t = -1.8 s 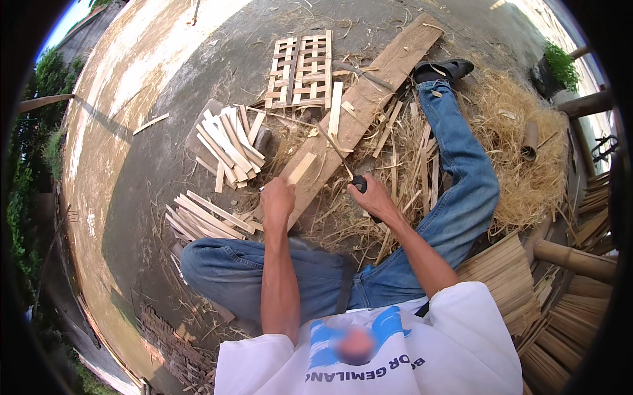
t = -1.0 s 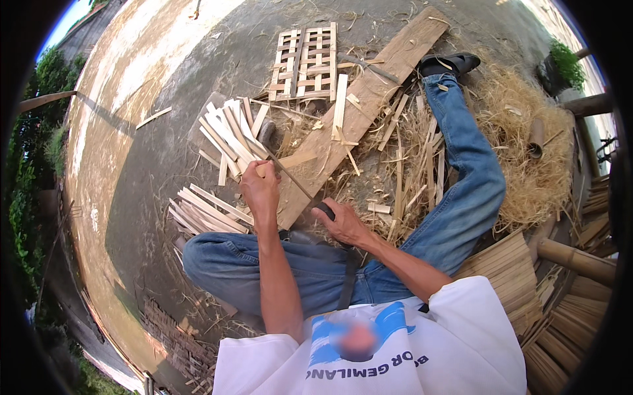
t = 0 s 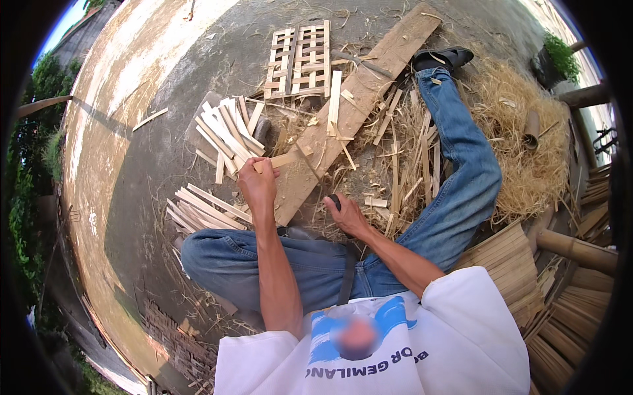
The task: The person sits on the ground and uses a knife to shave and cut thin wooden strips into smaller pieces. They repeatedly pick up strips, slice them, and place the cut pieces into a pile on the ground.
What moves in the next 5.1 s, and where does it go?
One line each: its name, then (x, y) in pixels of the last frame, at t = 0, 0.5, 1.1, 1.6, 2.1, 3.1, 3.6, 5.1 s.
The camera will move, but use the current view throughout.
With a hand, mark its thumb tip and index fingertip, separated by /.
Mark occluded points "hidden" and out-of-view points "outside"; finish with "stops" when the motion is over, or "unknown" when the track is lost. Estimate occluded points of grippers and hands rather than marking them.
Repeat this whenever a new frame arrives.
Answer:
black-handled knife: (322, 183) (333, 176) (307, 189) (310, 185) (320, 180) (308, 180) (330, 177) (346, 148)
flat bamboo strip: (283, 160) (286, 152) (284, 151) (284, 150) (285, 151) (287, 149) (284, 150) (333, 115)
left hand: (266, 158)/(267, 161) (272, 145)/(274, 147) (270, 148)/(275, 158) (267, 148)/(277, 154) (269, 148)/(278, 154) (276, 148)/(277, 147) (276, 148)/(277, 146) (330, 143)/(332, 158)
right hand: (326, 200)/(335, 208) (337, 187)/(335, 197) (312, 203)/(321, 208) (318, 199)/(328, 208) (324, 197)/(333, 204) (312, 194)/(322, 205) (332, 189)/(339, 200) (371, 164)/(381, 160)

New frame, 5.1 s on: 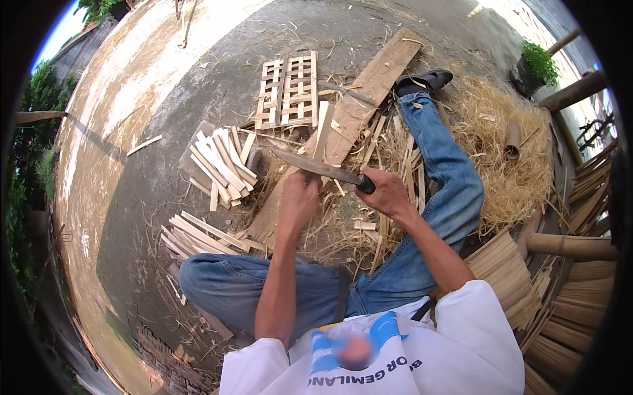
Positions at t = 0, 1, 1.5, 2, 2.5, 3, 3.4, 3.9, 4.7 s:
black-handled knife: (334, 174) (370, 133) (368, 165) (372, 167) (362, 184) (349, 190) (340, 199) (318, 203) (305, 211)
flat bamboo strip: (321, 143) (332, 152) (227, 152) (223, 146) hidden hidden hidden hidden hidden
flat bamboo strip: (323, 128) (323, 128) (323, 128) (323, 128) (323, 129) (289, 141) (279, 171) (283, 176) (281, 177)
left hand: (319, 170)/(321, 184) (325, 175)/(320, 165) (236, 167)/(229, 168) (241, 158)/(230, 157) (322, 158)/(312, 158) (255, 133)/(259, 135) (251, 161)/(254, 160) (258, 173)/(268, 179) (260, 178)/(270, 184)
right hand: (359, 189)/(368, 184) (382, 157)/(392, 157) (366, 182)/(376, 189) (366, 182)/(374, 190) (352, 202)/(358, 210) (341, 209)/(349, 217) (331, 210)/(335, 222) (315, 215)/(320, 223) (307, 223)/(316, 232)

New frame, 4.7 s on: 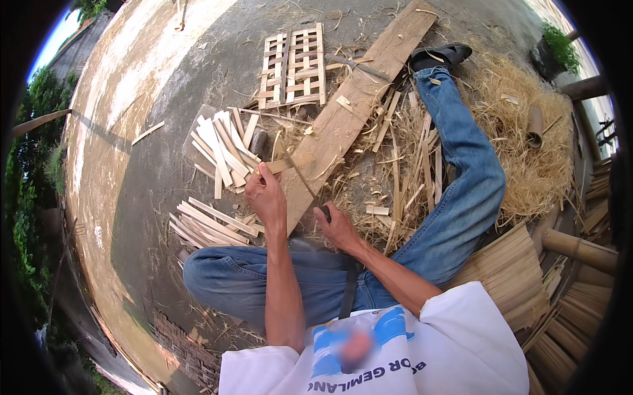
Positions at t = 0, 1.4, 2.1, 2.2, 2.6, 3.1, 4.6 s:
black-handled knife: (314, 196) (327, 186) (333, 181) (333, 181) (303, 192) (306, 193) (326, 181)
left hand: (263, 165)/(274, 170) (266, 161)/(271, 161) (269, 158)/(269, 156) (266, 158)/(269, 157) (265, 161)/(270, 174) (266, 158)/(272, 171) (268, 154)/(275, 166)
right hand: (315, 209)/(325, 217) (328, 202)/(336, 209) (335, 193)/(335, 206) (334, 194)/(337, 208) (309, 209)/(317, 214) (319, 206)/(328, 213) (327, 191)/(336, 204)

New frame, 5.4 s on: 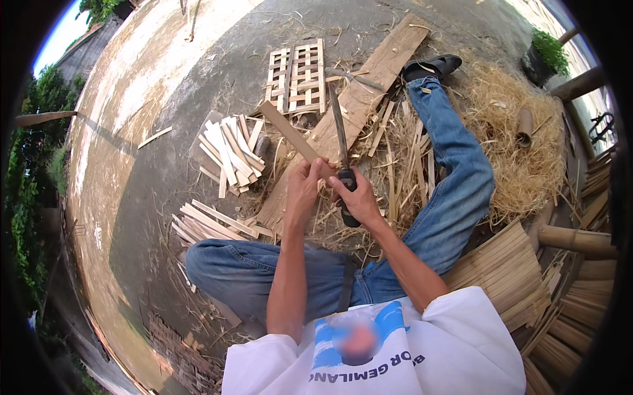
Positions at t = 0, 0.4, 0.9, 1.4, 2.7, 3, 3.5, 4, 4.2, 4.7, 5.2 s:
black-handled knife: (343, 156) (322, 167) (377, 123) (351, 136) (324, 195) (316, 184) (316, 188) (327, 177) (373, 147) (345, 162) (331, 179)
flat bamboo strip: (295, 139) (322, 132) (338, 157) (337, 167) (327, 164) (316, 162) (329, 166) (331, 174) (323, 176) (293, 162) (286, 150)
left hand: (320, 159)/(325, 159) (318, 160)/(323, 170) (322, 188)/(330, 199) (324, 201)/(329, 213) (326, 197)/(332, 204) (320, 196)/(324, 204) (323, 202)/(325, 210) (324, 212)/(323, 222) (323, 211)/(327, 216) (273, 147)/(278, 141) (260, 152)/(260, 149)
right hand: (330, 179)/(337, 175) (342, 185)/(350, 181) (374, 145)/(381, 150) (366, 165)/(374, 166) (349, 203)/(364, 201) (347, 186)/(359, 183) (345, 196)/(356, 191) (359, 182)/(367, 182) (367, 168)/(372, 174) (336, 186)/(340, 190) (325, 195)/(335, 200)

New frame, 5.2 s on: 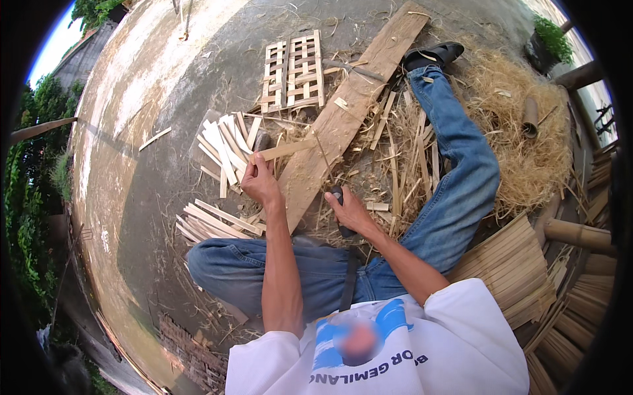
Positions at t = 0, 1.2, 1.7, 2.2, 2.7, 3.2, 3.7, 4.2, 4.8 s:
black-handled knife: (331, 178) (304, 177) (311, 180) (320, 182) (318, 180) (326, 177) (335, 175) (336, 174) (354, 167)
flat bamboo strip: (284, 150) (283, 148) (281, 149) (283, 151) (281, 152) (282, 149) (278, 151) (232, 141) (223, 149)
left hand: (257, 154)/(258, 151) (255, 156)/(258, 153) (257, 154)/(256, 150) (260, 155)/(256, 150) (259, 155)/(255, 150) (260, 154)/(256, 149) (255, 154)/(251, 148) (246, 162)/(239, 152) (270, 147)/(262, 135)
right hand: (326, 194)/(336, 198) (317, 192)/(328, 197) (318, 194)/(329, 198) (319, 198)/(328, 205) (325, 195)/(334, 202) (329, 195)/(340, 203) (335, 189)/(343, 198) (338, 189)/(349, 195) (344, 179)/(349, 186)

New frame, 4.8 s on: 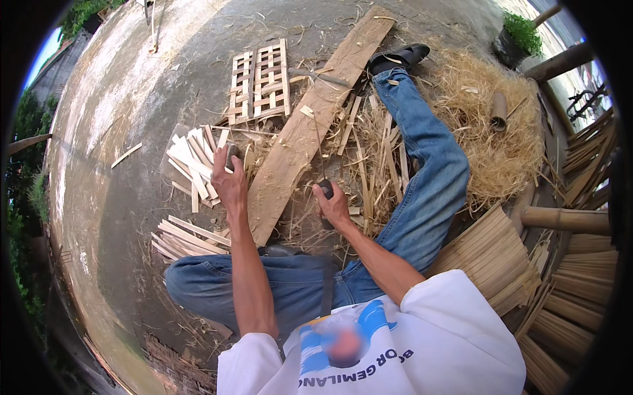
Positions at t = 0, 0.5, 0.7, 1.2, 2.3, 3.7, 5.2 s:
black-handled knife: (323, 173) (356, 186) (350, 203) (378, 219) (367, 205) (373, 221) (413, 220)
left hand: (239, 159)/(231, 147) (318, 193)/(317, 185) (316, 185)/(315, 178) (317, 187)/(316, 180) (317, 189)/(317, 183) (348, 152)/(341, 141) (357, 201)/(352, 190)
right hand: (314, 186)/(320, 192) (343, 193)/(346, 199) (341, 209)/(343, 216) (372, 212)/(368, 219) (370, 199)/(361, 213) (375, 220)/(362, 226) (405, 244)/(408, 235)

